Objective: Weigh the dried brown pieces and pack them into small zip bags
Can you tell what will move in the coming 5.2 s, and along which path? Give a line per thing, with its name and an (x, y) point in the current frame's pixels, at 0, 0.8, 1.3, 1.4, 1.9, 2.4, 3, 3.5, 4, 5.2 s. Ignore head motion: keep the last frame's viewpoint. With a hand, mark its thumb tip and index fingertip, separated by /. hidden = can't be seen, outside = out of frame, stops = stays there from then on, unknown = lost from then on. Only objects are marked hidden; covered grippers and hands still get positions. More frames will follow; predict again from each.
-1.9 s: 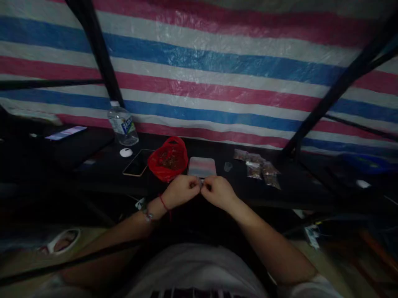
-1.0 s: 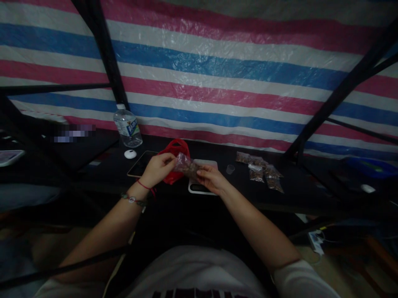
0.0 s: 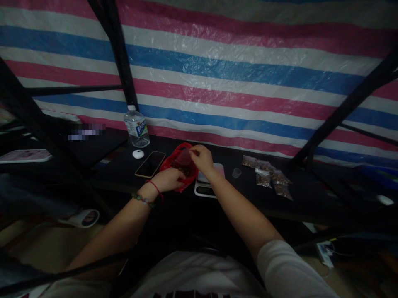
small clear zip bag: (185, 157) (213, 172) (256, 175) (253, 177) (247, 182) stops
small clear zip bag: (263, 178) (263, 178) (262, 176) (262, 176) (261, 174) (213, 181) (211, 187) (210, 188) (209, 184) (186, 160)
left hand: (183, 184)/(183, 187) (200, 176)/(198, 179) (192, 171)/(193, 168) (191, 170)/(192, 167) (187, 168)/(189, 162) (208, 183)/(205, 185) (211, 183)/(208, 188) (211, 186)/(208, 192) (202, 187)/(199, 193) (182, 169)/(182, 154)
right hand: (190, 153)/(187, 154) (218, 168)/(217, 167) (257, 175)/(257, 176) (253, 179)/(255, 180) (264, 177)/(269, 173) (218, 186)/(211, 176) (203, 193)/(204, 185) (212, 186)/(207, 192) (217, 186)/(218, 193) (188, 161)/(186, 159)

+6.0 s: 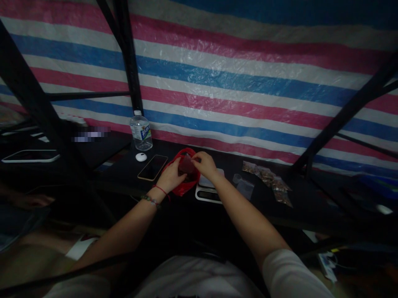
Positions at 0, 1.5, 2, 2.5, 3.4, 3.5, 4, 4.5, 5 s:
small clear zip bag: (187, 165) (252, 187) stops
small clear zip bag: (282, 197) (282, 197) (282, 197) (284, 193) (213, 187) (211, 187) (212, 191) (210, 191) (207, 192)
left hand: (186, 174)/(183, 158) (187, 174)/(191, 174) (187, 174)/(191, 174) (188, 175)/(191, 175) (209, 185)/(205, 190) (209, 186)/(204, 191) (210, 189)/(207, 194) (211, 190)/(210, 193) (203, 193)/(201, 198)
right hand: (194, 159)/(192, 159) (255, 186)/(258, 182) (239, 186)/(243, 179) (275, 191)/(288, 190) (210, 191)/(201, 174) (211, 191)/(201, 175) (205, 196)/(201, 190) (210, 190)/(207, 190) (208, 195)/(209, 203)

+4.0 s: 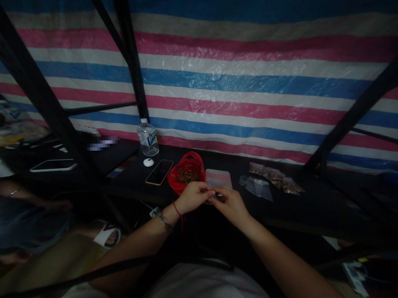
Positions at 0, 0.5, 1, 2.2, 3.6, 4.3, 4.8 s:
small clear zip bag: (215, 195) (213, 195) (212, 195) (188, 167) (197, 168) (209, 178) (274, 184)
left hand: (215, 192)/(213, 197) (216, 193)/(215, 196) (208, 196)/(206, 201) (192, 177)/(184, 158) (192, 178)/(189, 166) (202, 178)/(201, 174) (188, 192)/(186, 190)
right hand: (210, 199)/(207, 193) (215, 193)/(212, 193) (214, 198)/(215, 206) (192, 160)/(190, 161) (206, 163)/(205, 163) (211, 178)/(210, 172) (278, 184)/(281, 184)

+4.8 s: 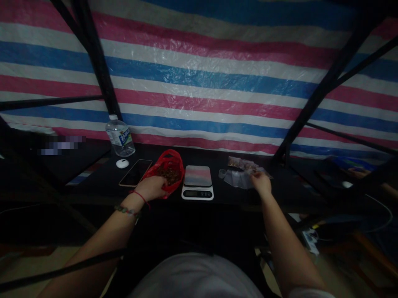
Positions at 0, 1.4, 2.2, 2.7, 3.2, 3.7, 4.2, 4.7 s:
small clear zip bag: (248, 175) (249, 184) stops
small clear zip bag: hidden (193, 177) (193, 191) (190, 190) (190, 192) (187, 184) (169, 168) (163, 168)
left hand: (167, 191)/(165, 189) (189, 183)/(188, 185) (197, 189)/(192, 199) (193, 186)/(192, 193) (190, 195)/(188, 202) (180, 184)/(182, 192) (164, 172)/(166, 176) (163, 188)/(170, 190)
right hand: (252, 173)/(254, 174) (202, 179)/(200, 169) (193, 195)/(187, 194) (193, 190)/(187, 193) (196, 193)/(195, 199) (195, 182)/(195, 173) (181, 163)/(183, 159) (173, 161)/(169, 160)

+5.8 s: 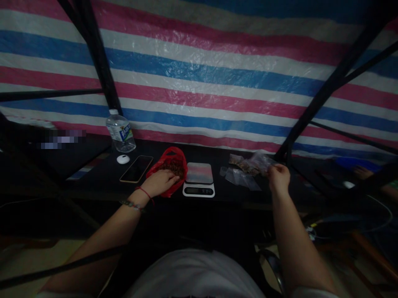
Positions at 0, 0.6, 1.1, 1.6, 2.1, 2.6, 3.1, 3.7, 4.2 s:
small clear zip bag: (262, 162) (255, 181) stops
small clear zip bag: (247, 166) (247, 166) (247, 165) (243, 156) (197, 191) (195, 183) (195, 191) (196, 189) (184, 174)
left hand: (179, 178)/(176, 181) (179, 178)/(178, 181) (179, 176)/(177, 181) (178, 173)/(179, 174) (194, 185)/(192, 188) (194, 179)/(193, 181) (196, 186)/(195, 191) (189, 191)/(187, 197) (174, 170)/(174, 177)
right hand: (267, 167)/(273, 164) (244, 182)/(247, 175) (247, 165)/(251, 160) (243, 151)/(247, 143) (196, 189)/(190, 167) (193, 189)/(190, 175) (195, 188)/(188, 190) (203, 187)/(205, 194) (193, 175)/(192, 174)

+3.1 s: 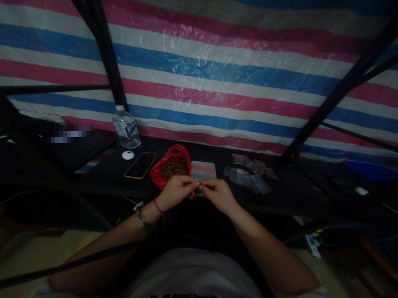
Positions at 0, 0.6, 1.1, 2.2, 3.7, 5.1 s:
small clear zip bag: (199, 190) (200, 188) (187, 173) (176, 158) (253, 179) (253, 179)
small clear zip bag: (257, 167) (257, 167) (257, 167) (257, 167) (259, 165) (197, 183)
left hand: (200, 184)/(198, 190) (192, 189)/(190, 196) (178, 168)/(177, 175) (170, 174)/(171, 179) (180, 174)/(179, 176) (197, 181)/(194, 186)
right hand: (198, 187)/(192, 188) (206, 186)/(208, 194) (197, 174)/(196, 172) (184, 155)/(181, 155) (260, 168)/(259, 162) (199, 187)/(198, 178)

